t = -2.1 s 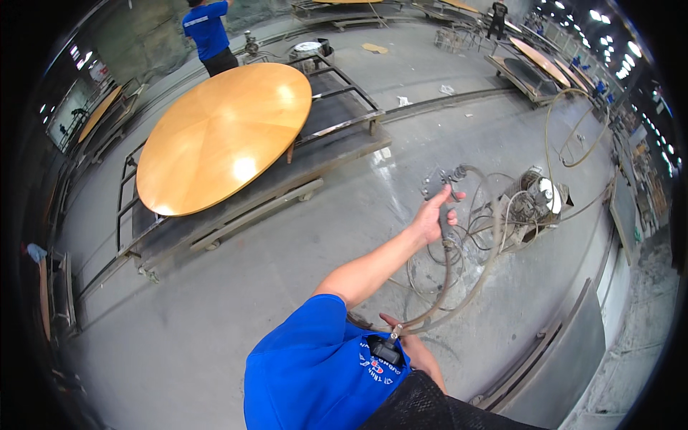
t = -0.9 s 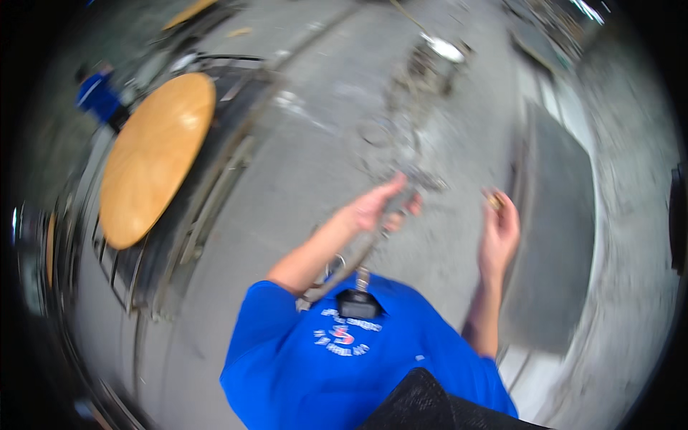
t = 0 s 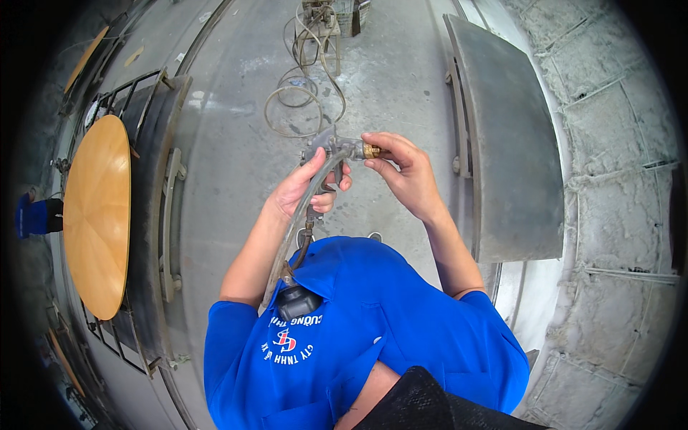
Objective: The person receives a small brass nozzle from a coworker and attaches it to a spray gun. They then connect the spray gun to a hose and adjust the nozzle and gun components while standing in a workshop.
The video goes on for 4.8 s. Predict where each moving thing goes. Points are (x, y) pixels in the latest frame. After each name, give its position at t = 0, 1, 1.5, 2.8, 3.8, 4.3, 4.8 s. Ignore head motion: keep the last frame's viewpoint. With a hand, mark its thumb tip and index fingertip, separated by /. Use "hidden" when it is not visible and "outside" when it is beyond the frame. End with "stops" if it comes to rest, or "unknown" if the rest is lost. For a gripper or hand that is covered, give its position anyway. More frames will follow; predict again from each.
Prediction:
grey metal spray gun: (332, 148) (334, 152) (333, 149) (332, 155) (336, 164) (338, 167) (332, 177)
small brass nozzle: (371, 150) (376, 151) (374, 147) (368, 154) (372, 164) (368, 175) (363, 187)
long twin spray hose: (279, 253) (281, 265) (281, 263) (285, 251) (278, 251) (256, 259) (245, 274)
left hand: (316, 147)/(346, 170) (319, 150)/(349, 176) (318, 149)/(348, 173) (317, 154)/(346, 177) (319, 160)/(344, 184) (321, 168)/(344, 194) (315, 179)/(345, 206)
right hand: (370, 163)/(364, 139) (372, 161)/(375, 134) (367, 160)/(371, 139) (364, 165)/(367, 142) (361, 165)/(366, 164) (360, 167)/(379, 174) (361, 200)/(382, 182)

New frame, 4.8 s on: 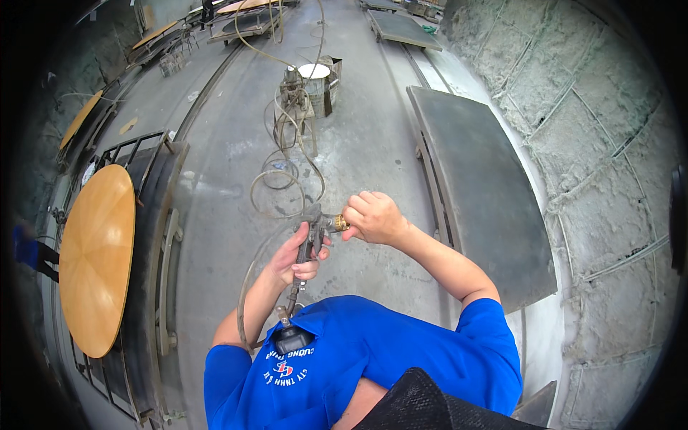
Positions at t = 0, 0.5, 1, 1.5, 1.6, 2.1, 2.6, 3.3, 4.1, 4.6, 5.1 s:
grey metal spray gun: (314, 220) (313, 214) (289, 145) (342, 111) (385, 158) (486, 245) (525, 222) (585, 249) hidden hidden hidden
small brass nozzle: (339, 223) (335, 214) (311, 130) (405, 179) (420, 187) (474, 222) (513, 202) (584, 227) hidden hidden hidden
long twin spray hose: (242, 306) (255, 319) (276, 289) (416, 245) (451, 249) (470, 317) (495, 255) (525, 255) (580, 231) (578, 226) (574, 226)
left hand: (300, 223)/(327, 242) (302, 216)/(324, 234) (275, 143)/(301, 155) (365, 115)/(355, 112) (404, 166)/(387, 158) (475, 257)/(480, 240) (519, 178)/(522, 191) (547, 210)/(550, 217) (552, 214)/(561, 223) (545, 218)/(554, 230) (540, 222)/(547, 238)
right hand: (339, 233)/(354, 217) (340, 210)/(348, 216) (338, 218)/(322, 219) (444, 231)/(443, 235) (486, 238)/(491, 233) (487, 252)/(479, 245) (536, 230)/(512, 219) (589, 255)/(577, 247) unknown

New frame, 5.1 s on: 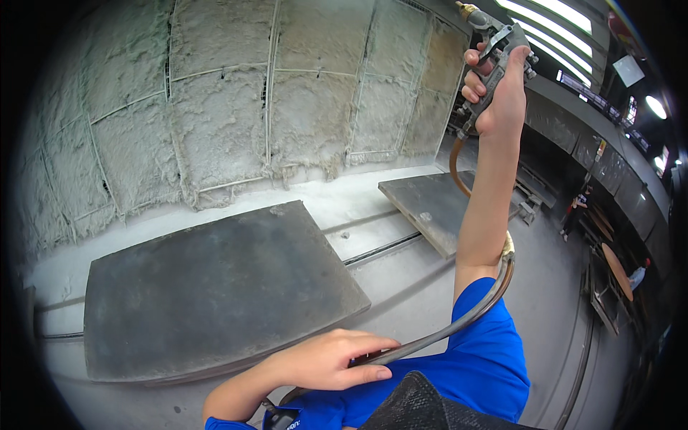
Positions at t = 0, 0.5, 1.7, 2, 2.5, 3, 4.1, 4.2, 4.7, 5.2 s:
grey metal spray gun: (504, 45) (396, 208) (391, 234) (387, 238) (386, 245) (380, 249) (372, 246) (369, 247) (366, 253) (360, 250)
small brass nozzle: (467, 11) (365, 191) (357, 236) (348, 238) (343, 248) (336, 250) (337, 249) (333, 251) (324, 260) (314, 254)
long twin spray hose: (446, 332) (398, 355) (394, 351) (397, 349) (399, 348) (404, 348) (386, 351) stops
left hand: (386, 363)/(396, 340) (360, 226)/(348, 185) (343, 244)/(344, 232) (333, 249)/(332, 239) (329, 251)/(329, 248) (322, 251)/(325, 260) (313, 263)/(317, 252) (311, 265)/(315, 255) (307, 268)/(306, 262) (318, 266)/(305, 247)
right hand: (526, 50)/(481, 49) (426, 200)/(379, 214) (423, 224)/(365, 246) (423, 229)/(352, 245) (420, 239)/(351, 247) (415, 250)/(351, 253) (408, 232)/(339, 253) (406, 231)/(340, 257) (398, 238)/(339, 266) (395, 236)/(336, 267)

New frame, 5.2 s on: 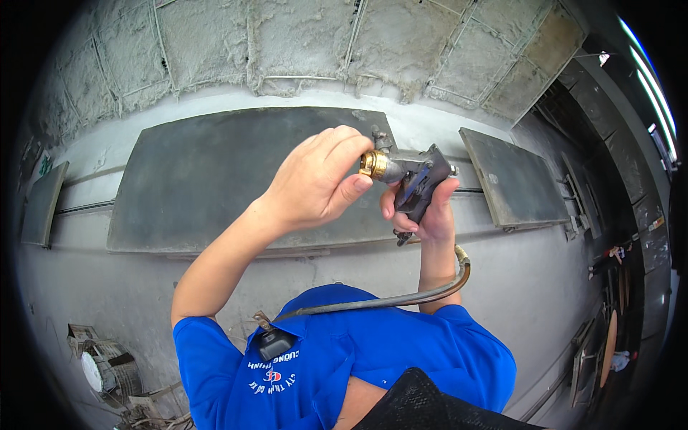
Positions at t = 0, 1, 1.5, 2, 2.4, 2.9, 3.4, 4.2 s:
grey metal spray gun: (421, 178) (429, 162) (432, 158) (444, 155) (433, 150) (529, 73) hidden hidden
small brass nozzle: (373, 163) (389, 131) (386, 120) (394, 116) (372, 97) (498, 23) hidden hidden
long twin spray hose: (403, 300) (400, 312) (401, 313) (404, 319) (407, 323) (425, 308) (491, 271) (490, 287)
left hand: (375, 178)/(366, 152) (384, 136)/(403, 115) (394, 125)/(400, 114) (403, 123)/(408, 106) (398, 80)/(398, 115) (427, 164)/(419, 131) (431, 292)/(444, 271) (447, 309)/(458, 288)
right hand: (463, 180)/(390, 187) (465, 174)/(398, 155) (464, 174)/(398, 148) (480, 169)/(406, 150) (445, 178)/(397, 140) (534, 82)/(496, 72) unknown

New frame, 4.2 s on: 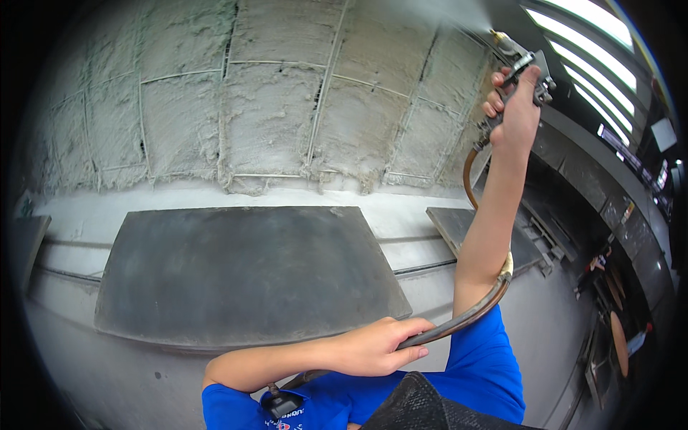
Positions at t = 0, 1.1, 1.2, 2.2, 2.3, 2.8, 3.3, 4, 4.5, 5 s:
grey metal spray gun: (526, 69) (448, 120) (439, 123) (411, 140) (433, 109) (498, 27) (481, 17) (417, 34) (416, 27) (424, 29)
small brass nozzle: (499, 38) (399, 67) (390, 76) (350, 104) (389, 73) (467, 2) outside hidden hidden hidden
long twin spray hose: (457, 324) (412, 375) (412, 376) (410, 368) (415, 359) (456, 315) (460, 313) (425, 345) (426, 349) (420, 355)
left hand: (428, 352)/(435, 336) (339, 92)/(359, 97) (339, 83)/(364, 89) (326, 97)/(347, 125) (342, 128)/(353, 149) (414, 349)/(418, 347) (422, 342)/(427, 342) outside/(383, 24) outside/(391, 16) outside/(388, 23)
right hand: (535, 68)/(506, 73) (485, 116)/(419, 118) (479, 123)/(413, 127) (433, 148)/(372, 143) (443, 120)/(396, 116) (498, 24)/(472, 38) (476, 13)/(454, 32) (396, 43)/(384, 57) (400, 34)/(374, 53) (419, 31)/(381, 54)

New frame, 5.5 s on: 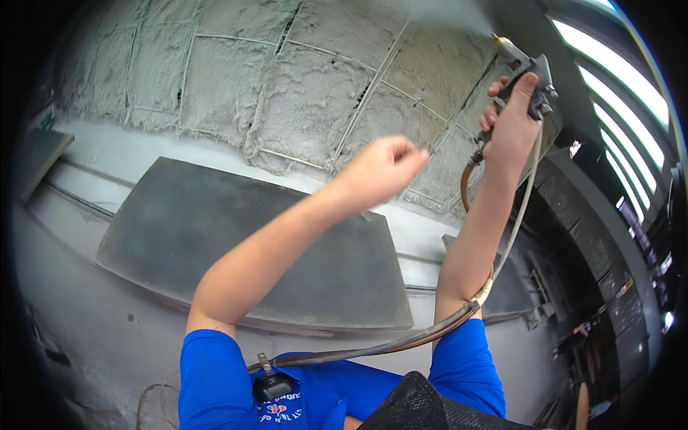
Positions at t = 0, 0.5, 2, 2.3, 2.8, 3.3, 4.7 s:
grey metal spray gun: (528, 77) (532, 58) (564, 111) (577, 116) (577, 131) (392, 183) hidden
small brass nozzle: (501, 42) (507, 32) (547, 78) (559, 80) (561, 93) (378, 176) hidden
long twin spray hose: (425, 336) (429, 330) (397, 320) (408, 331) (396, 322) (313, 272) hidden
left hand: (428, 152)/(418, 165) (400, 251)/(395, 257) (280, 326)/(270, 304) (303, 330)/(292, 302) (297, 322)/(290, 302) (268, 313)/(264, 315) unknown
right hand: (532, 75)/(503, 86) (535, 56)/(511, 68) (576, 112)/(548, 109) (588, 120)/(561, 115) (589, 133)/(562, 128) (385, 177)/(370, 174) unknown

